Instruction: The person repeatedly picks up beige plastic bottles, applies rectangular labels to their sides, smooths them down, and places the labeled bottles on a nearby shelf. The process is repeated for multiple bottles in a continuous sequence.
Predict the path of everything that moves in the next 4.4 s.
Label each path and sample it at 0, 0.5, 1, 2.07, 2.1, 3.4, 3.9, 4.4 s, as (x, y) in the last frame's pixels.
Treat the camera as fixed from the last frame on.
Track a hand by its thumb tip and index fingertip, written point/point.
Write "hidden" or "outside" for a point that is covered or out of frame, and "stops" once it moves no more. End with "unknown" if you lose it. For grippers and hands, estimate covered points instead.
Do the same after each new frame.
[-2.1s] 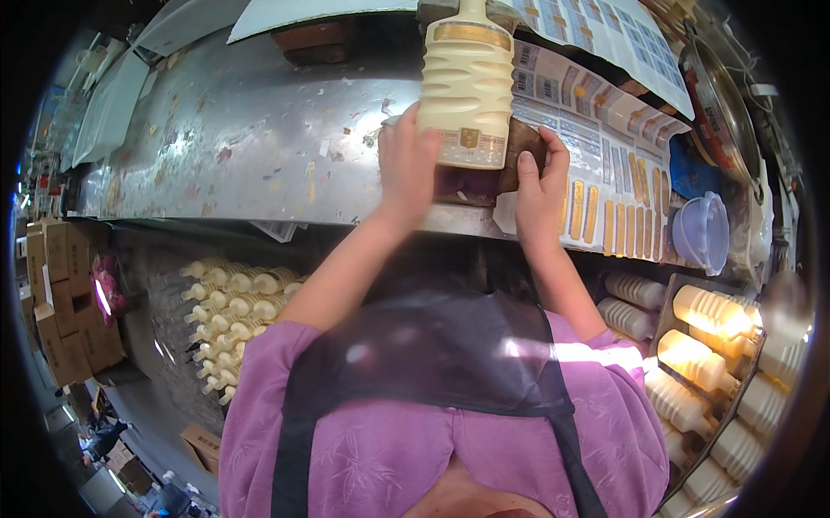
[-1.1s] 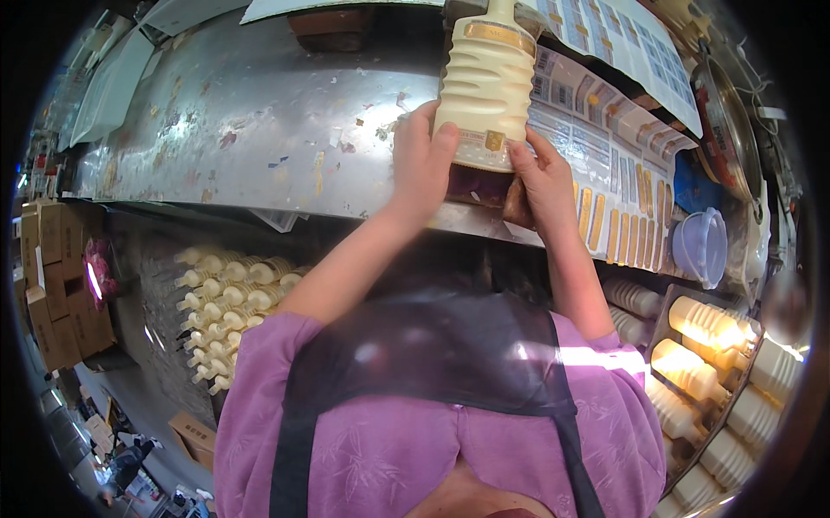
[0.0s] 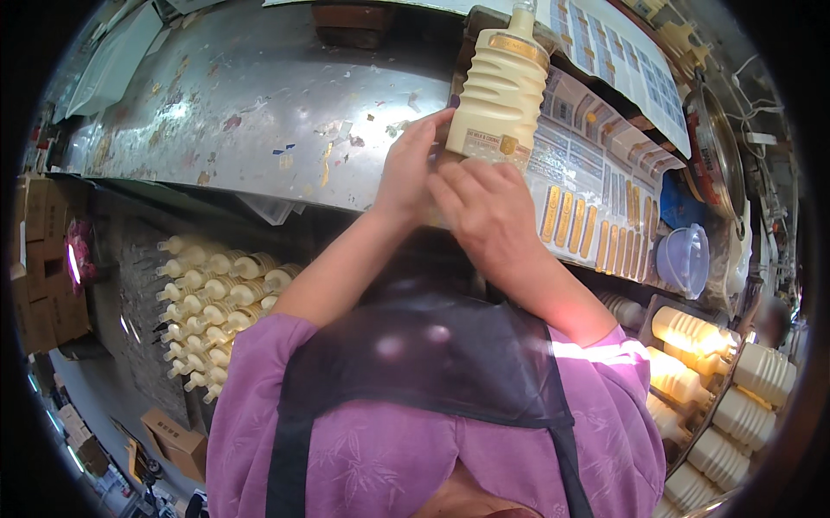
brown flat scraper: hidden (495, 171) (511, 182) (516, 151) (511, 155) (500, 175) (528, 186) hidden
left hand: (427, 123)/(454, 113) (460, 122)/(451, 108) (481, 165)/(450, 103) (469, 168)/(446, 106) (468, 167)/(446, 107) (475, 170)/(465, 112) (461, 169)/(453, 123) (469, 165)/(455, 113)
right hand: (456, 195)/(438, 173) (506, 153)/(521, 137) (523, 171)/(534, 162) (528, 188)/(533, 171) (525, 190)/(525, 174) (511, 165)/(524, 151) (536, 177)/(541, 169) (493, 200)/(488, 174)

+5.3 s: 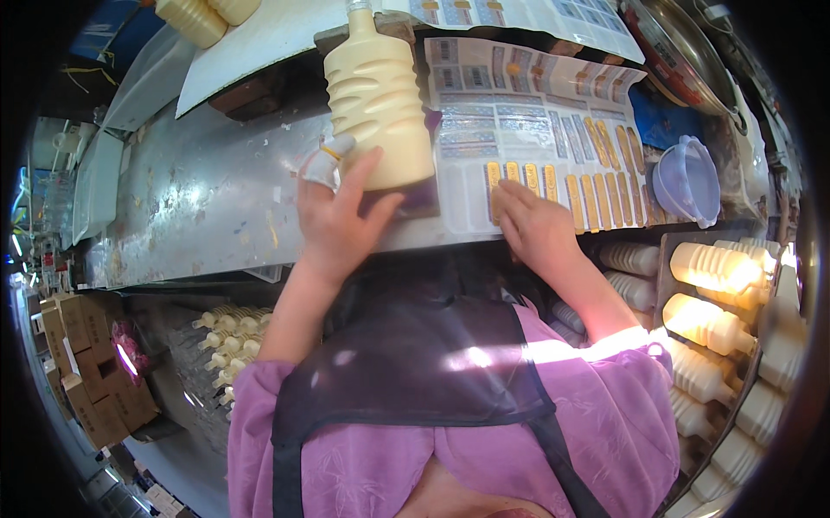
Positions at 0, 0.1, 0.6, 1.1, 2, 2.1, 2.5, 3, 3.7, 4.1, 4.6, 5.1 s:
brown flat scraper: hidden hidden (489, 225) (483, 225) (464, 226) (459, 199) (438, 108) (442, 102) (447, 100) (453, 103) (443, 113) (441, 111)
silver patterned label strip: hidden hidden hidden (467, 190) (410, 152) (395, 133) (371, 62) (368, 61) (376, 62) stops
left hand: (390, 193)/(380, 154) (398, 197)/(390, 162) (403, 206)/(408, 193) (405, 204)/(410, 197) (394, 145)/(395, 132) (371, 120)/(373, 108) (345, 68)/(342, 72) (327, 65)/(332, 68) (342, 58)/(344, 56) (337, 56)/(347, 55) (358, 54)/(356, 57) (330, 60)/(354, 55)
right hand: (502, 216)/(501, 194) (500, 229)/(499, 207) (480, 183)/(471, 159) (468, 252)/(463, 217) (415, 166)/(410, 146) (409, 138)/(409, 139) (395, 47)/(406, 59) (399, 46)/(411, 56) (402, 49)/(418, 61) (412, 43)/(418, 53) (399, 55)/(409, 55) (409, 43)/(402, 54)

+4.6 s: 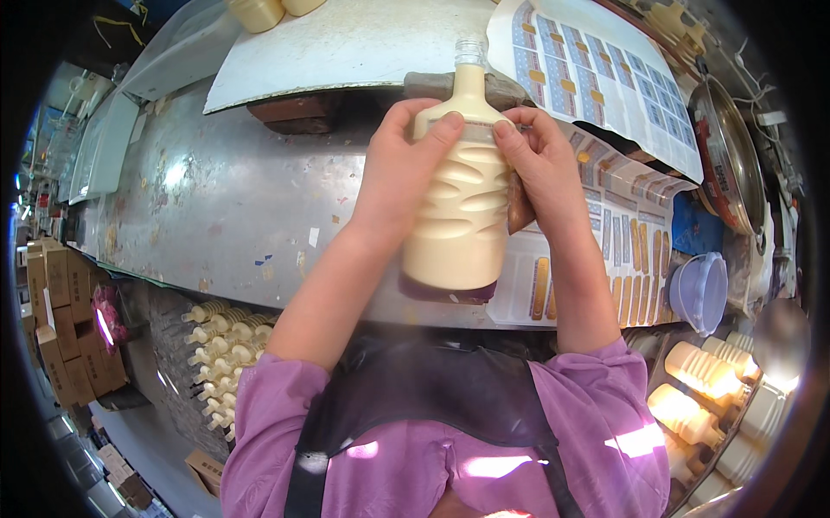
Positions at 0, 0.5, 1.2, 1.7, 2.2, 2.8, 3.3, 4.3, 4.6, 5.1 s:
brown flat scraper: (520, 203) (522, 204) (507, 250) (530, 208) (536, 197) (530, 199) (531, 197) (530, 239) (527, 222) (522, 211)
silver patterned label strip: (472, 132) (467, 132) (454, 131) (475, 129) (482, 128) (478, 130) (480, 129) (465, 131) stops
left hand: (456, 115)/(444, 109) (420, 109)/(442, 107) (445, 173)/(419, 116) (476, 180)/(430, 119) (476, 166)/(423, 124) (435, 112)/(440, 108) (441, 117)/(442, 110) (452, 171)/(440, 122) (456, 171)/(435, 117) (423, 118)/(437, 110)
right hand: (494, 126)/(498, 122) (511, 119)/(494, 122) (518, 173)/(503, 141) (527, 129)/(501, 127) (525, 124)/(500, 128) (514, 120)/(494, 122) (516, 120)/(496, 120) (518, 163)/(497, 138) (518, 149)/(503, 135) (501, 129)/(500, 126)

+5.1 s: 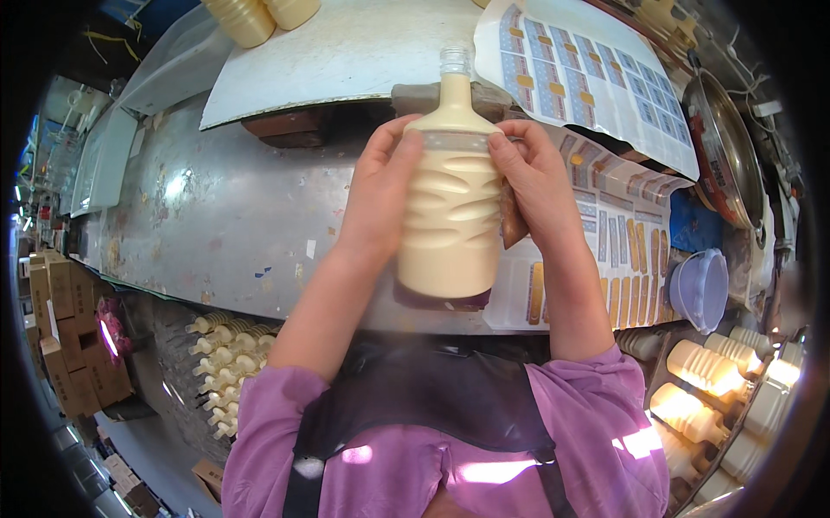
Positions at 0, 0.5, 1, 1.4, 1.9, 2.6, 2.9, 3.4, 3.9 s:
brown flat scraper: (514, 218) (514, 217) (537, 150) (508, 111) (476, 98) (483, 99) (481, 102) (493, 95) (446, 83)
left hand: (411, 130)/(426, 121) (413, 131)/(425, 122) (409, 125)/(450, 126) (424, 135)/(442, 131) (399, 125)/(445, 120) (437, 123)/(442, 128) (424, 120)/(434, 124) (414, 120)/(445, 113) (408, 114)/(448, 105)
right hand: (489, 136)/(490, 133) (491, 137)/(491, 134) (546, 107)/(527, 103) (513, 99)/(524, 71) (484, 83)/(491, 50) (487, 90)/(496, 55) (485, 92)/(497, 57) (489, 84)/(500, 50) (455, 85)/(460, 48)

